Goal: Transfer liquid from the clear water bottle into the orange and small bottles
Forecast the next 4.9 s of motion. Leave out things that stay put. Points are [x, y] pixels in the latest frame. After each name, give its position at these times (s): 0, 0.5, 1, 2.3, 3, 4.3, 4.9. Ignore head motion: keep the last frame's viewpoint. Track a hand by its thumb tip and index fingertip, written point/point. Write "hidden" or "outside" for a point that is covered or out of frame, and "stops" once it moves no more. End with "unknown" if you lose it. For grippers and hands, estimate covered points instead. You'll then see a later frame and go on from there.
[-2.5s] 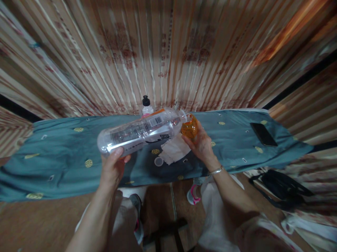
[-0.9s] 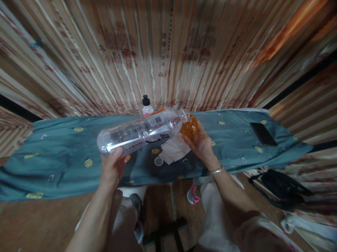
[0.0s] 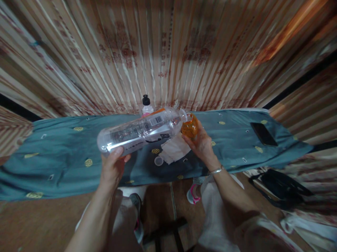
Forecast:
clear plastic water bottle: [140, 131] [140, 131] [140, 131] [140, 131] [142, 131] [144, 129] [146, 128]
left hand: [124, 146]/[117, 134] [125, 145]/[117, 133] [125, 145]/[116, 133] [127, 145]/[116, 131] [126, 144]/[119, 135] [129, 144]/[120, 127] [128, 143]/[119, 131]

